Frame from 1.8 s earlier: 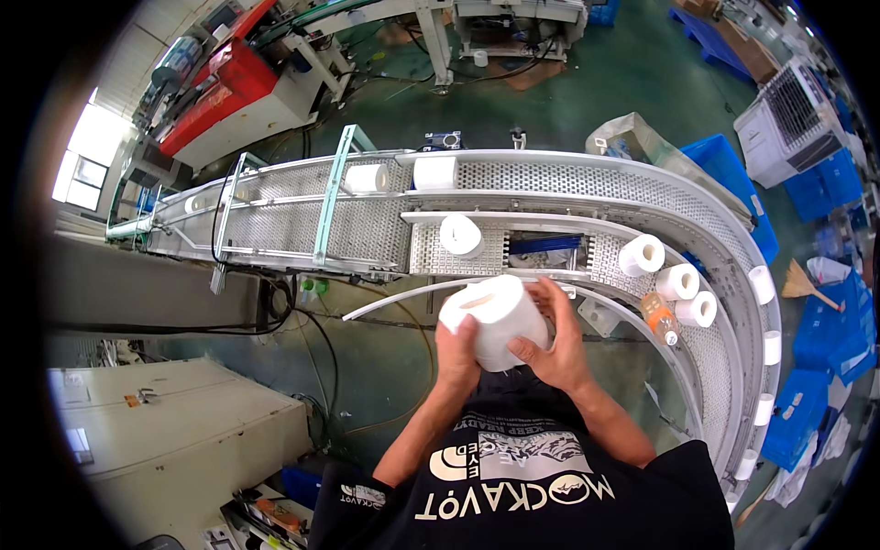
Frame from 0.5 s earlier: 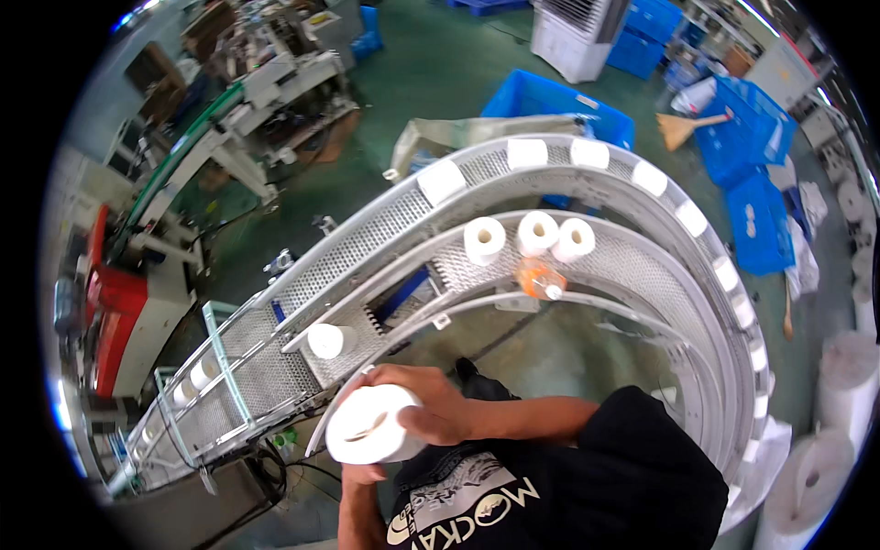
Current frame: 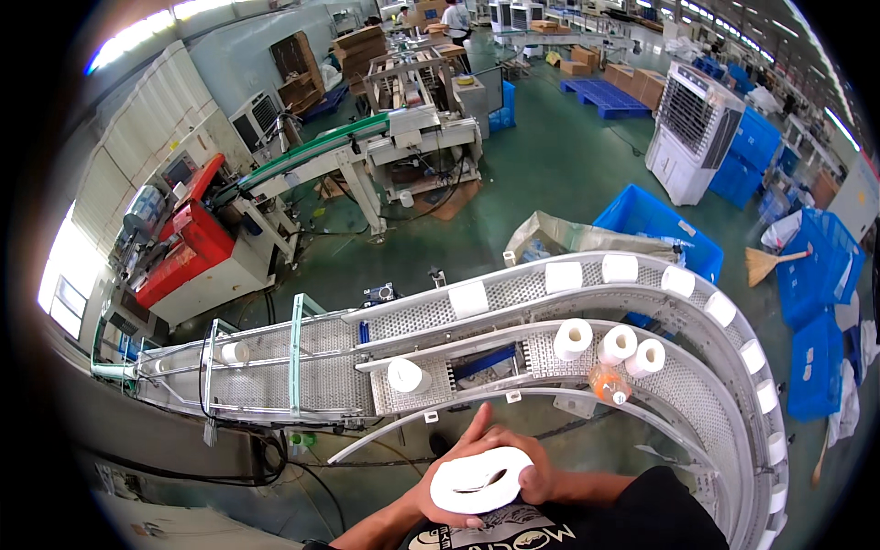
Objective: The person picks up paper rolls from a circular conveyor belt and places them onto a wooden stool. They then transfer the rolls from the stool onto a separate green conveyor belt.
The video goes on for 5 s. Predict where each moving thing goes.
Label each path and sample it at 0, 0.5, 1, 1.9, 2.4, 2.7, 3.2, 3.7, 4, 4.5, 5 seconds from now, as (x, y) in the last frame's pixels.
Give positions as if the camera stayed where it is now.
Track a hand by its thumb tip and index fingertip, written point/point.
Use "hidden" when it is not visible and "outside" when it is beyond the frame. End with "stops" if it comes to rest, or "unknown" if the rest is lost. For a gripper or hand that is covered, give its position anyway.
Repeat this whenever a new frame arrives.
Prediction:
white paper roll: (480, 480) (489, 441) (474, 465) (492, 469) (477, 429) (483, 440) (483, 437) (460, 413) (453, 418) (458, 427) (474, 434)
left hand: (480, 527)/(497, 436) (491, 462)/(464, 422) (459, 453)/(467, 450) (505, 518)/(493, 420) (492, 462)/(464, 401) (498, 485)/(475, 412) (497, 474)/(464, 437) (486, 455)/(449, 391) (482, 459)/(434, 388) (486, 462)/(434, 399) (494, 453)/(438, 403)
right hand: (521, 467)/(480, 438) (536, 435)/(505, 403) (506, 474)/(489, 438) (525, 450)/(483, 402) (466, 469)/(480, 388) (481, 471)/(482, 404) (472, 470)/(475, 403) (451, 452)/(452, 381) (474, 452)/(470, 415) (485, 457)/(475, 425) (494, 435)/(465, 395)

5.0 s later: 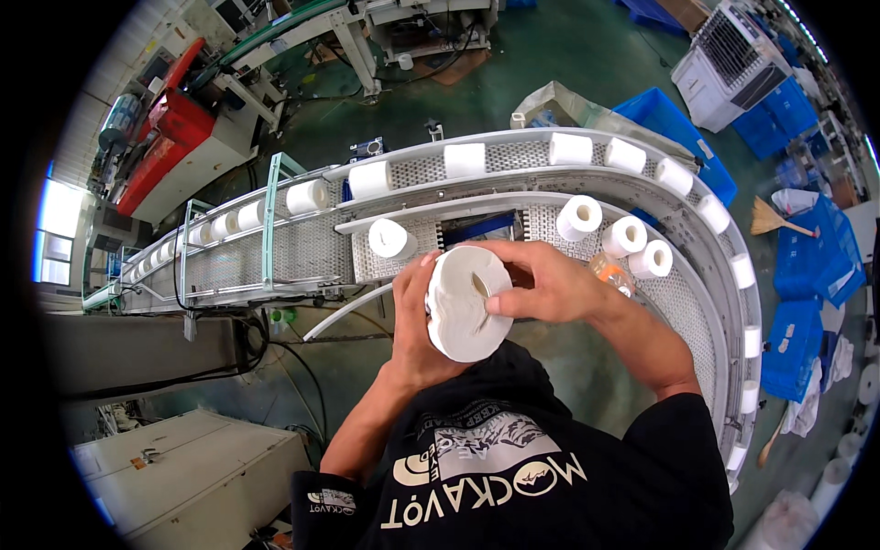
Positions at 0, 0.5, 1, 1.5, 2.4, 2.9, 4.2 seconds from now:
white paper roll: (467, 304) (467, 307) (473, 303) (398, 293) outside outside (364, 287)
left hand: (487, 332)/(426, 259) (485, 324)/(425, 258) (483, 321)/(442, 262) (403, 293)/(400, 269) outside/(380, 540) outside/(378, 543) (381, 289)/(355, 277)
right hand: (493, 307)/(461, 252) (494, 308)/(457, 252) (485, 306)/(455, 256) (473, 274)/(462, 238) (216, 549)/outside outside (418, 316)/(419, 261)

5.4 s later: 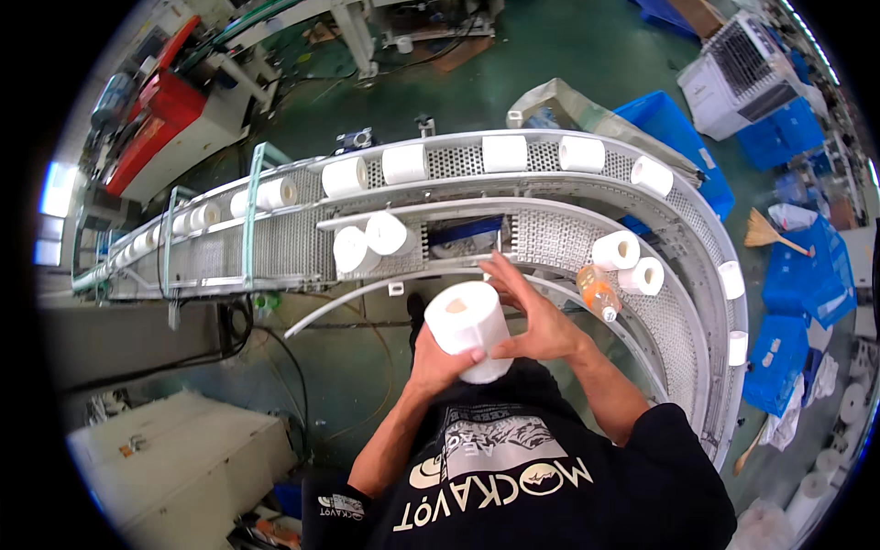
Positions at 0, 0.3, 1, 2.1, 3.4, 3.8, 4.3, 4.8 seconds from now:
white paper roll: (469, 330) (463, 331) (464, 389) (435, 319) (486, 309) (489, 350) (501, 391) (453, 370)
left hand: (487, 356)/(464, 302) (490, 387)/(412, 294) (506, 421)/(449, 361) (370, 339)/(416, 306) (456, 378)/(454, 361) (503, 462)/(449, 351) (517, 486)/(449, 362) (492, 434)/(427, 353)
right hand: (487, 360)/(496, 261) (493, 389)/(486, 301) (505, 432)/(505, 358) (436, 371)/(446, 302) (508, 361)/(478, 340) (510, 390)/(483, 373) (504, 391)/(468, 399) (476, 455)/(454, 347)

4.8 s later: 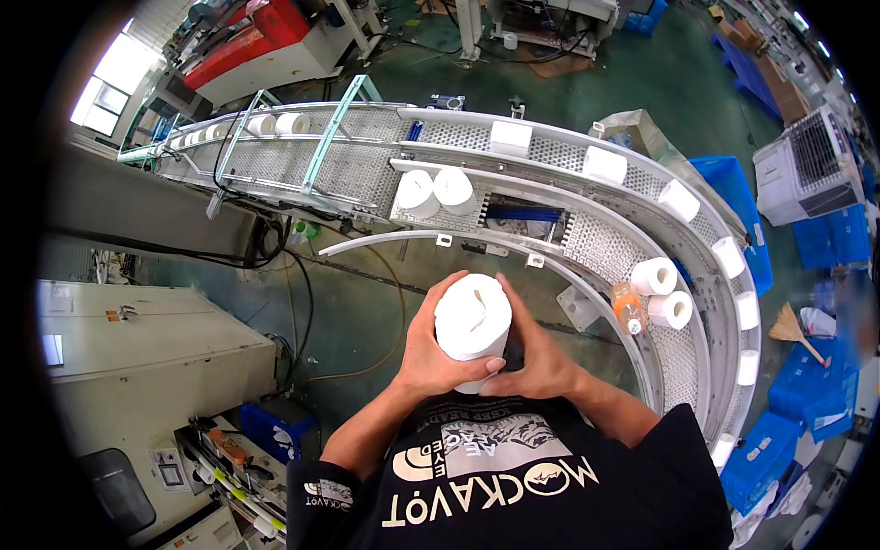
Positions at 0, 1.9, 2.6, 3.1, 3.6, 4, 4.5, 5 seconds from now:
white paper roll: (473, 324) (470, 297) (497, 303) (418, 290) (347, 446) (373, 498) (372, 523) (385, 426)
paper-covered roll core: hidden hidden hidden (462, 317) (292, 267) hidden hidden hidden
left hand: (505, 368)/(466, 275) (491, 322)/(437, 251) (500, 331)/(486, 268) (410, 281)/(423, 275) (335, 448)/(346, 432) (363, 504)/(367, 487) (361, 528)/(357, 517) (370, 436)/(361, 396)
right hand: (481, 387)/(494, 279) (494, 300)/(463, 246) (502, 307)/(486, 277) (477, 328)/(467, 292) (336, 291)/(319, 277) unknown

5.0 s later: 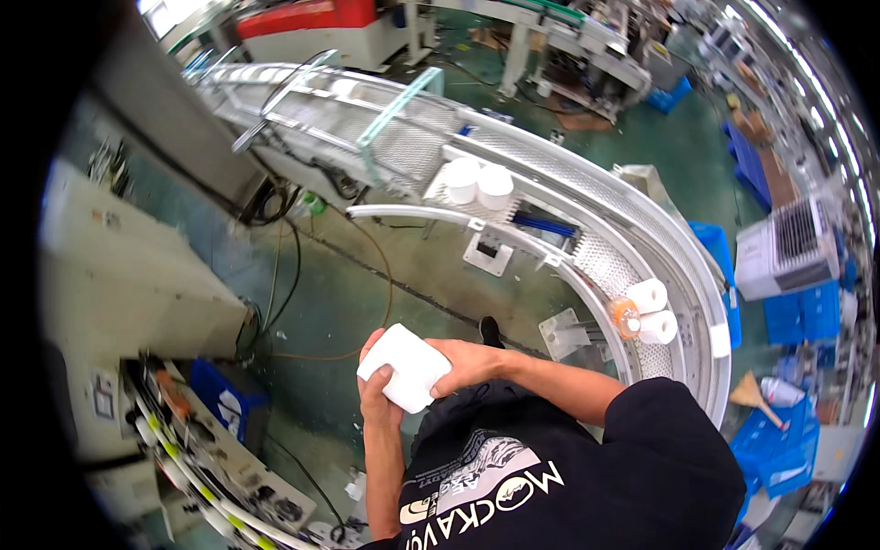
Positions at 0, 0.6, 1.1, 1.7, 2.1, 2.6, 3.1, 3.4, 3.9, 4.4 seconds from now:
white paper roll: (462, 180) (462, 180) (462, 180) (466, 178) (412, 168) hidden hidden hidden (143, 185) (144, 162)
white paper roll: (404, 367) (492, 232) (472, 175) (487, 189) (438, 173) (234, 255) (165, 228) (141, 210) (149, 164) (148, 149)
white paper roll: (495, 187) (495, 187) (495, 187) (392, 200) (321, 215) (244, 236) (170, 214) (146, 199) (147, 176) (150, 152)
left hand: (390, 371)/(382, 334) (525, 239)/(461, 214) (490, 182)/(457, 162) (487, 202)/(476, 164) (438, 184)/(412, 153) (239, 247)/(218, 250) (166, 219)/(153, 227) (140, 200)/(132, 207) (140, 167)/(148, 159) (141, 151)/(148, 143)
right hand: (434, 389)/(411, 353) (504, 255)/(510, 221) (471, 213)/(496, 179) (487, 205)/(506, 181) (444, 187)/(455, 155) (261, 246)/(245, 224) (182, 223)/(173, 207) (154, 208)/(150, 196) (150, 178)/(157, 166) (150, 158)/(157, 146)

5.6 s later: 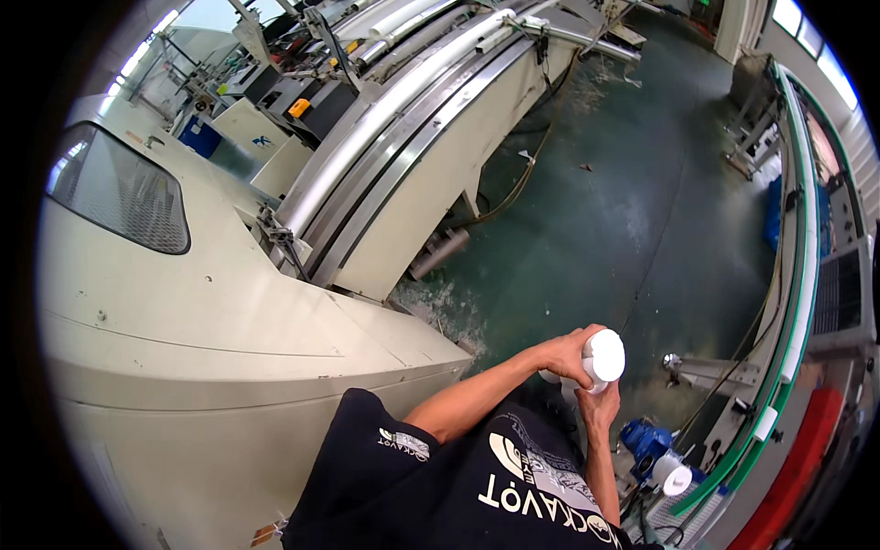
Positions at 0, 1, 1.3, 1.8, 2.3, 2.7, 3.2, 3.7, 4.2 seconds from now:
white paper roll: hidden hidden hidden (606, 406) (669, 276) (700, 185) (726, 109) (715, 63) (718, 34)
white paper roll: (601, 357) (595, 471) (597, 481) (628, 372) (635, 234) (672, 167) (706, 99) (700, 55) (706, 27)
white paper roll: (594, 384) (573, 485) (578, 496) (631, 428) (694, 287) (721, 194) (740, 113) (730, 71) (729, 40)
left hand: (588, 386)/(607, 330) (569, 477)/(612, 479) (575, 495)/(620, 482) (618, 388)/(644, 376) (625, 209)/(660, 234) (666, 155)/(678, 177) (707, 80)/(715, 102) (702, 42)/(711, 60) (702, 10)/(710, 31)
right hand: (583, 384)/(609, 365) (557, 465)/(577, 492) (566, 477)/(592, 496) (620, 435)/(648, 407) (690, 307)/(677, 270) (727, 201)/(705, 174) (741, 121)/(726, 111) (731, 75)/(722, 73) (729, 44)/(718, 40)

